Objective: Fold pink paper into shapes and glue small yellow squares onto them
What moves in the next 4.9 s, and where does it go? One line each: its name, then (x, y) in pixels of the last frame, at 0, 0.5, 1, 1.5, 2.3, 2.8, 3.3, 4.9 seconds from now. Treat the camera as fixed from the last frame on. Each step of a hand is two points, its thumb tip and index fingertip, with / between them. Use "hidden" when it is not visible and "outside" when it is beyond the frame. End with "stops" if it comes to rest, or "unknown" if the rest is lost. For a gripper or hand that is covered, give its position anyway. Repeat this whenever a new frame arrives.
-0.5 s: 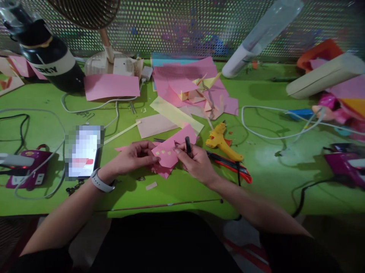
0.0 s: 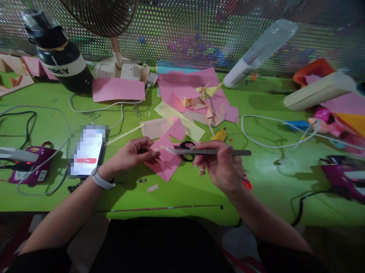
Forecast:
pink paper cutout with yellow squares: (166, 144) (164, 143) (167, 145) (159, 138) (156, 131) (152, 127) (153, 121) (155, 131)
metal tweezers: (210, 152) (195, 154) (193, 155) (198, 153) (180, 178) stops
yellow hot glue gun: (220, 136) (220, 136) (220, 136) (220, 136) (220, 136) (220, 136) (232, 141) (195, 156)
left hand: (159, 155)/(157, 153) (160, 158)/(155, 153) (162, 161)/(157, 156) (155, 150)/(150, 147) (153, 146)/(149, 143) (150, 141)/(144, 138) (146, 141)/(140, 135) (151, 145)/(145, 142)
right hand: (219, 145)/(197, 150) (186, 154)/(184, 152) (184, 154)/(182, 148) (183, 154)/(180, 150) (191, 173)/(173, 174) (215, 153)/(208, 149) (242, 150)/(233, 146) (183, 166)/(180, 161)

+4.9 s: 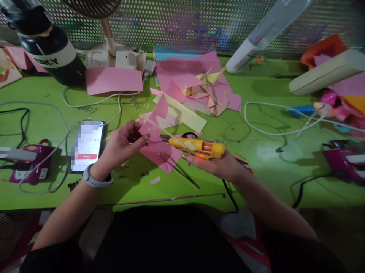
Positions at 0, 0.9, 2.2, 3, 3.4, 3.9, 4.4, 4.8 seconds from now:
pink paper cutout with yellow squares: (154, 123) (160, 125) (160, 126) (159, 128) (157, 127) (156, 127) (156, 129) (159, 130)
metal tweezers: (181, 171) (181, 171) (181, 171) (181, 171) (184, 161) (206, 159) (195, 143) (187, 143)
yellow hot glue gun: (198, 148) (186, 147) hidden (233, 135) stops
left hand: (150, 138)/(144, 136) (155, 144)/(151, 143) (156, 145)/(152, 143) (157, 142)/(151, 139) (156, 140)/(150, 136) (155, 140)/(149, 137) (155, 141)/(150, 138) (159, 143)/(155, 141)
right hand: (184, 158)/(182, 153) (171, 157)/(165, 148) unknown

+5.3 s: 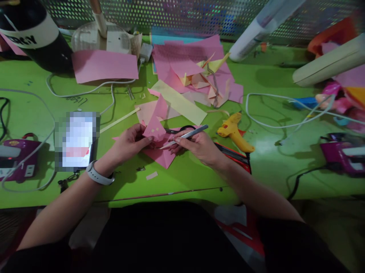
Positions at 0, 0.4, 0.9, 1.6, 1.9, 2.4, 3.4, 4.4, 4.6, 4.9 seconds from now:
pink paper cutout with yellow squares: (156, 124) (155, 123) (152, 121) (152, 120) (152, 120) (150, 118) (148, 120) (152, 119) stops
metal tweezers: (184, 137) (185, 138) (182, 161) (189, 151) (186, 150) (185, 152) (181, 152) (187, 164) (184, 165) (183, 162)
left hand: (158, 139)/(154, 136) (156, 138)/(154, 134) (154, 136)/(152, 132) (154, 135)/(150, 131) stops
right hand: (173, 139)/(172, 140) (172, 142)/(171, 142) (171, 161)/(164, 158) (173, 154)/(166, 152) (172, 152)/(166, 149) (170, 152)/(163, 151) (169, 153)/(161, 150) (173, 161)/(165, 158) stops

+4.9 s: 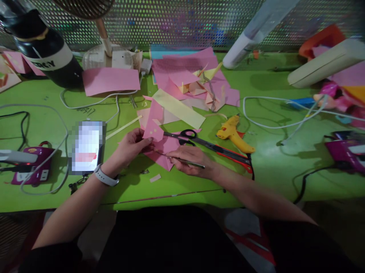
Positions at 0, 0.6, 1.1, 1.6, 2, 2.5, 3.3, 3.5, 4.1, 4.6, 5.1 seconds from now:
pink paper cutout with yellow squares: (153, 126) (154, 126) (153, 126) (153, 126) (153, 126) (153, 127) (168, 135) (167, 134) (167, 133) (168, 134) (169, 135)
metal tweezers: (182, 161) (183, 160) (184, 161) (185, 161) (183, 166) (190, 159) (198, 149) stops
left hand: (154, 139)/(151, 137) (155, 140)/(152, 137) (154, 139)/(152, 137) (154, 139)/(152, 136) (154, 140)/(152, 137) (155, 140)/(154, 138) (166, 154)/(166, 154) stops
right hand: (173, 161)/(166, 159) (174, 160)/(167, 159) (175, 162)/(165, 159) (176, 160)/(165, 153) (175, 164)/(163, 158) (178, 159)/(169, 155) (183, 150)/(177, 145) stops

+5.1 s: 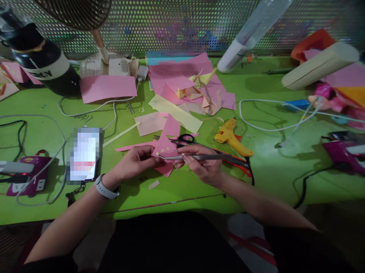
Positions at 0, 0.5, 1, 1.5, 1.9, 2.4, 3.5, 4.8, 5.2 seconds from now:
pink paper cutout with yellow squares: (167, 141) (167, 141) (167, 142) (165, 140) (163, 141) (157, 142) (154, 135) (151, 129) (148, 131)
metal tweezers: (196, 158) (196, 157) (197, 159) (203, 157) (206, 156) (211, 151) (210, 152) (202, 174) (173, 173)
left hand: (164, 162)/(165, 159) (159, 157)/(162, 159) (159, 155)/(159, 161) (157, 152)/(159, 160) (160, 156)/(160, 162) (151, 150)/(150, 159) (141, 142)/(144, 156) (129, 135)/(131, 151) (112, 124)/(131, 143)
right hand: (181, 157)/(176, 153) (182, 157)/(176, 153) (181, 160)/(176, 156) (186, 158)/(181, 154) (190, 156)/(186, 153) (197, 150)/(195, 145) (197, 153)/(192, 150) (184, 175)/(175, 177) (172, 176)/(161, 178)

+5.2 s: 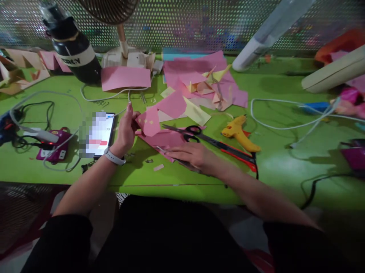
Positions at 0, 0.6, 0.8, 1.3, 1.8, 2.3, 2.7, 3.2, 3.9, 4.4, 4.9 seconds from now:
pink paper cutout with yellow squares: (158, 114) (169, 129) (172, 131) (174, 129) (174, 124) (171, 123) (168, 124) (166, 124) (171, 125) (170, 135) (168, 132)
left hand: (128, 103)/(142, 124) (151, 119)/(144, 140) (165, 136)/(156, 140) (165, 139)/(160, 134) (161, 129)/(156, 110) (157, 126)/(150, 106) (152, 122)/(144, 105) (152, 119)/(142, 105) (151, 120)/(135, 96) (155, 125)/(160, 116) (137, 105)/(157, 117)
right hand: (176, 158)/(165, 158) (195, 128)/(194, 117) (191, 128)/(194, 116) (192, 129)/(197, 118) (190, 129)/(195, 117) (190, 129)/(194, 116) (187, 131)/(192, 118) (188, 129)/(195, 113) (193, 125)/(202, 109) (190, 130)/(200, 110) (193, 127)/(201, 110)

